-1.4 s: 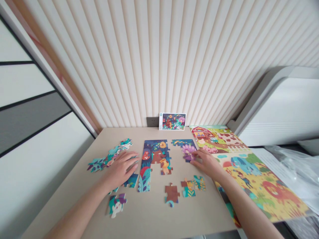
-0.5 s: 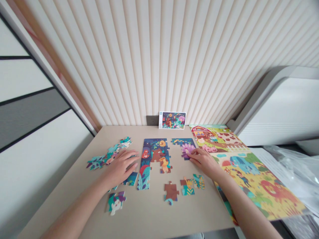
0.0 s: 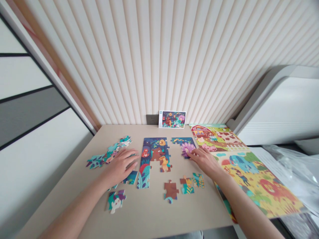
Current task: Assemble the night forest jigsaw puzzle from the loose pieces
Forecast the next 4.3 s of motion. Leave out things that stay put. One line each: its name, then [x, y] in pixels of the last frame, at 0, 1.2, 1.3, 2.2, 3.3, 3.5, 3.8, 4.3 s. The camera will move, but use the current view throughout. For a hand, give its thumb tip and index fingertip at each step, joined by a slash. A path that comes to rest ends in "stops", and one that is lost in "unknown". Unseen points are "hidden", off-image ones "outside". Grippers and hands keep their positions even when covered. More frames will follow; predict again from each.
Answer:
purple puzzle piece: [186, 155] [182, 165] [182, 164] [182, 169] stops
left hand: [136, 163]/[141, 157] [135, 161]/[139, 156] [134, 161]/[139, 156] [135, 163]/[140, 158] [137, 165]/[143, 161] [136, 164]/[141, 160] [109, 162]/[118, 155] [66, 189]/[73, 180]
right hand: [192, 158]/[187, 154] [187, 169]/[181, 162] [186, 170]/[181, 164] [169, 207]/[162, 191] [189, 193]/[182, 180] [189, 193]/[182, 180] [188, 174]/[184, 164] [192, 168]/[190, 160]

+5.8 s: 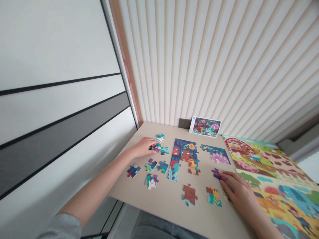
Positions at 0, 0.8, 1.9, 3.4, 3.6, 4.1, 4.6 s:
navy puzzle piece with orange and teal marks: hidden [150, 144] [191, 168] [204, 159] stops
left hand: [156, 152]/[159, 145] [154, 149]/[158, 136] [187, 172]/[194, 157] [184, 173]/[192, 171] [180, 165]/[187, 163] [165, 147]/[169, 145] [167, 151]/[170, 149]
right hand: [222, 182]/[218, 176] [222, 181]/[218, 176] [193, 169]/[188, 161] [218, 157]/[215, 155] [219, 161]/[216, 159] [222, 178]/[217, 172] [211, 164]/[208, 165]

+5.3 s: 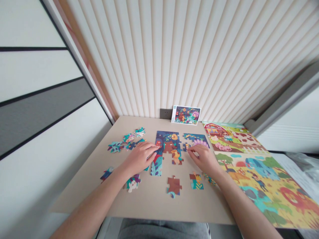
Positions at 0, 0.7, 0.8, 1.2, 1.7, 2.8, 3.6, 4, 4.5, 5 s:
dark blue puzzle piece with red patch: [107, 175] [107, 175] [107, 175] [107, 175] [107, 175] [107, 175] [107, 175] [105, 179] [137, 170] [177, 156]
teal and pink puzzle piece: [129, 138] [129, 138] [129, 138] [127, 137] [112, 132] [105, 131] [107, 132] [111, 132] [127, 137] [132, 138]
teal leaf-pattern puzzle piece: [115, 147] [115, 147] [115, 147] [115, 147] [115, 147] [113, 149] [144, 130] stops
left hand: [156, 153]/[161, 150] [120, 140]/[118, 137] [127, 140]/[123, 135] [130, 138]/[128, 133] [116, 133]/[112, 129] [109, 132]/[106, 129] [111, 132]/[107, 129] [115, 133]/[112, 129] [130, 138]/[128, 132] [155, 150]/[158, 139]
right hand: [191, 152]/[188, 152] [189, 153]/[187, 153] [189, 153]/[187, 153] [189, 153]/[187, 154] [150, 134]/[146, 132] [120, 154]/[114, 149] [144, 130]/[147, 128] [103, 194]/[104, 180] [131, 184]/[137, 164] [171, 151]/[173, 151]

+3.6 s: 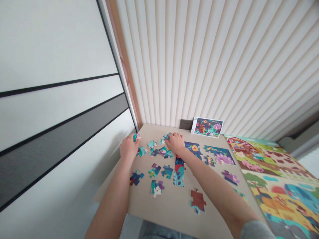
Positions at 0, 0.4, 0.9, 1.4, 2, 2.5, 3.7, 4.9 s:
brown bear body puzzle piece: [198, 200] [198, 200] [198, 200] [198, 200] [198, 200] [198, 200] [202, 172] [191, 174]
dark blue puzzle piece with red patch: [136, 178] [134, 180] [162, 176] [200, 168] [187, 171] [184, 163] [167, 151] [167, 151]
teal and pink puzzle piece: [136, 137] [139, 138] [151, 144] [154, 146] stops
left hand: [138, 138]/[135, 135] [141, 139]/[139, 135] [153, 144]/[151, 139] [178, 159]/[181, 148] [189, 179]/[193, 158] [183, 170]/[184, 155] [182, 167]/[190, 163] [182, 172]/[187, 169]
right hand: [166, 139]/[169, 137] [132, 194]/[133, 181] [157, 189]/[162, 170] [194, 162]/[195, 162] [194, 167]/[190, 171] [196, 173]/[195, 175] [208, 178]/[198, 163] [196, 180]/[190, 169]

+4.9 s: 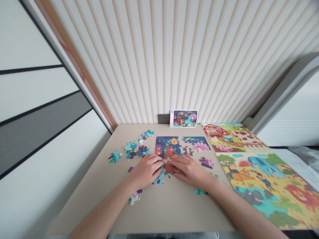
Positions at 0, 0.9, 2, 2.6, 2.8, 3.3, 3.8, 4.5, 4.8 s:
brown bear body puzzle piece: [170, 169] [169, 162] stops
left hand: [162, 169]/[166, 165] [160, 166]/[165, 163] [162, 171]/[169, 165] [160, 173]/[166, 162] [160, 172]/[166, 163] [137, 150]/[141, 147] [150, 160]/[153, 159] [143, 154]/[145, 146] [148, 155]/[148, 145]
right hand: [175, 174]/[168, 164] [173, 169]/[170, 166] [173, 169]/[169, 166] [182, 160]/[180, 158] [182, 160]/[179, 157] [185, 154]/[181, 153] [183, 157]/[179, 156] [182, 158]/[177, 157] [182, 158]/[176, 158]

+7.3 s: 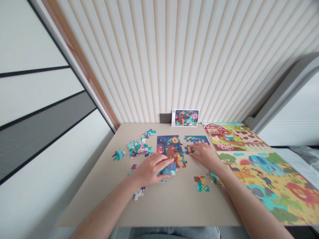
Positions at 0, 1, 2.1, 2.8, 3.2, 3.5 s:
navy puzzle piece with orange and teal marks: [190, 150] [193, 153] [195, 156] stops
dark blue puzzle piece with red patch: [168, 169] [166, 163] [168, 166] [130, 158] [128, 161] hidden
left hand: [169, 177]/[173, 160] [167, 171]/[170, 153] [169, 175]/[172, 156] [128, 161]/[133, 149] [138, 142]/[139, 136] [154, 135]/[152, 131]
right hand: [191, 152]/[189, 148] [194, 156]/[192, 151] [172, 174]/[169, 160] [176, 168]/[170, 164] [176, 169]/[170, 167] [177, 166]/[172, 166]

